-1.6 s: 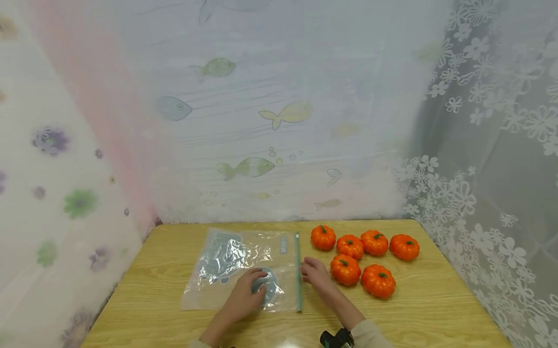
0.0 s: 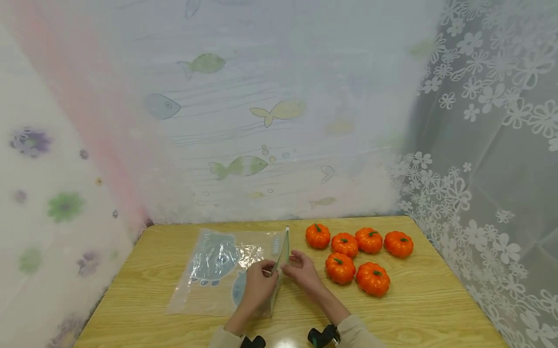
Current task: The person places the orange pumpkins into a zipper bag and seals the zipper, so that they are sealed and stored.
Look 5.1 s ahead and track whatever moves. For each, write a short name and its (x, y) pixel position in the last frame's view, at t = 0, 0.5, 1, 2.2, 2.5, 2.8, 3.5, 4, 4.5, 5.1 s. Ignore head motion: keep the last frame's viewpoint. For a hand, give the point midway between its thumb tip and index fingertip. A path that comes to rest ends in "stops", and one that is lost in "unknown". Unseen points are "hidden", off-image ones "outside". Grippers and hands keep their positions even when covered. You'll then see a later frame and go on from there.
clear zipper bag with green seal: (231, 272) (233, 270) (236, 269) (253, 253) (253, 252) (251, 256) (252, 255) (254, 259) (252, 262) (247, 260)
left hand: (275, 269) (275, 263) (269, 257) (234, 248) (235, 248) (242, 245) (227, 237) (226, 236) (231, 233) (229, 228)
right hand: (284, 258) (279, 259) (281, 257) (298, 248) (296, 248) (292, 247) (300, 240) (302, 237) (294, 235) (319, 251)

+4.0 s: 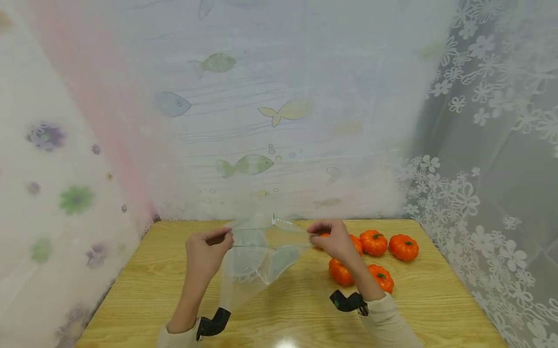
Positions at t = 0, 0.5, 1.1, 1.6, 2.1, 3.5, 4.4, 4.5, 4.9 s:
clear zipper bag with green seal: (257, 255) (255, 258) (250, 256) (245, 254) (243, 249) stops
orange pumpkin: (380, 279) (380, 279) (380, 279) (380, 279) (380, 279) (377, 279) (364, 274) (361, 273) (344, 275)
left hand: (230, 232) (235, 229) (234, 224) (229, 222) stops
right hand: (305, 236) (297, 234) (322, 251) (369, 263) (397, 270) (382, 280) (370, 275) (366, 275) (349, 276)

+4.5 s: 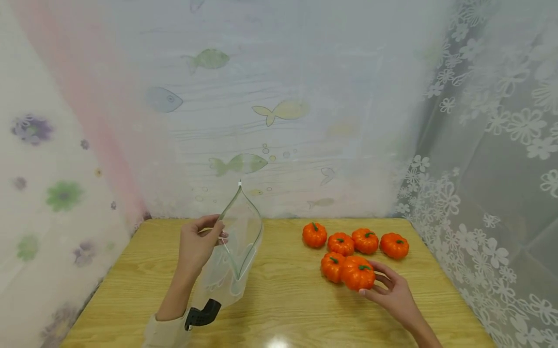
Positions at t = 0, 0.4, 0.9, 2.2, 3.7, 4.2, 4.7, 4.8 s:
clear zipper bag with green seal: (233, 250) (234, 251) (239, 262) (238, 271) stops
orange pumpkin: (357, 274) (341, 276) (322, 271) (254, 237) (261, 244) (262, 246) (260, 254) (257, 269)
left hand: (221, 220) (222, 220) (227, 230) (232, 230) (240, 228) stops
right hand: (361, 275) (344, 276) (323, 268) (257, 235) stops

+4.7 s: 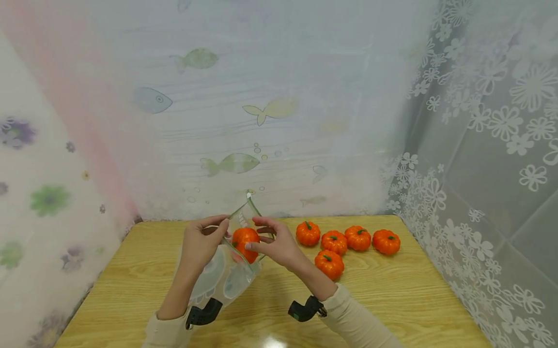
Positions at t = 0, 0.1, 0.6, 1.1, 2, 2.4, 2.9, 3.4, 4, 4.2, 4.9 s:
orange pumpkin: (246, 244) (242, 258) (214, 279) (208, 277) (202, 281) (201, 282) (201, 281) (200, 283) stops
orange pumpkin: (329, 265) (329, 265) (329, 265) (329, 265) (328, 264) (328, 264) (329, 264) (324, 263) (318, 269) (316, 270) (303, 263)
left hand: (228, 220) (227, 219) (225, 219) (223, 217) (215, 223) (214, 223) (213, 224) (212, 225) (214, 227) stops
right hand: (247, 231) (248, 230) (262, 221) (311, 236) (332, 263) (331, 264) (331, 264) (328, 264) (322, 267) (320, 270) (308, 265)

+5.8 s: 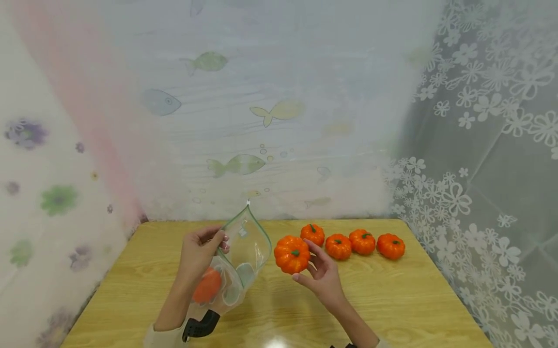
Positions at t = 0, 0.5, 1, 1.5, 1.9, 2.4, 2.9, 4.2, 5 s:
orange pumpkin: (292, 254) (281, 244) (270, 241) (257, 242) (250, 243) (248, 240) (246, 241) (217, 277) (216, 279)
right hand: (296, 256) (287, 246) (274, 240) (263, 241) (255, 241) (250, 237) (247, 237) (274, 225) (345, 244)

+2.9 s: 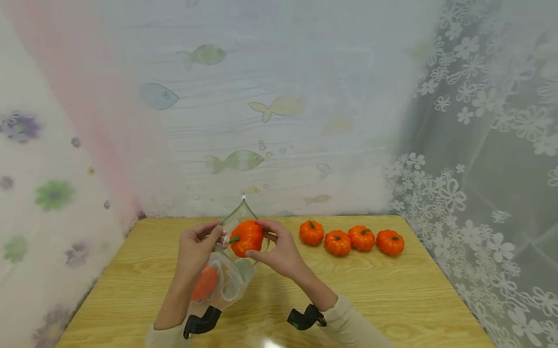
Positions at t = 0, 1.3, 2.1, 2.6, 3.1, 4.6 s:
orange pumpkin: (247, 239) (218, 276) (217, 278) (216, 282) stops
right hand: (248, 235) (275, 223) (346, 241) (390, 239) stops

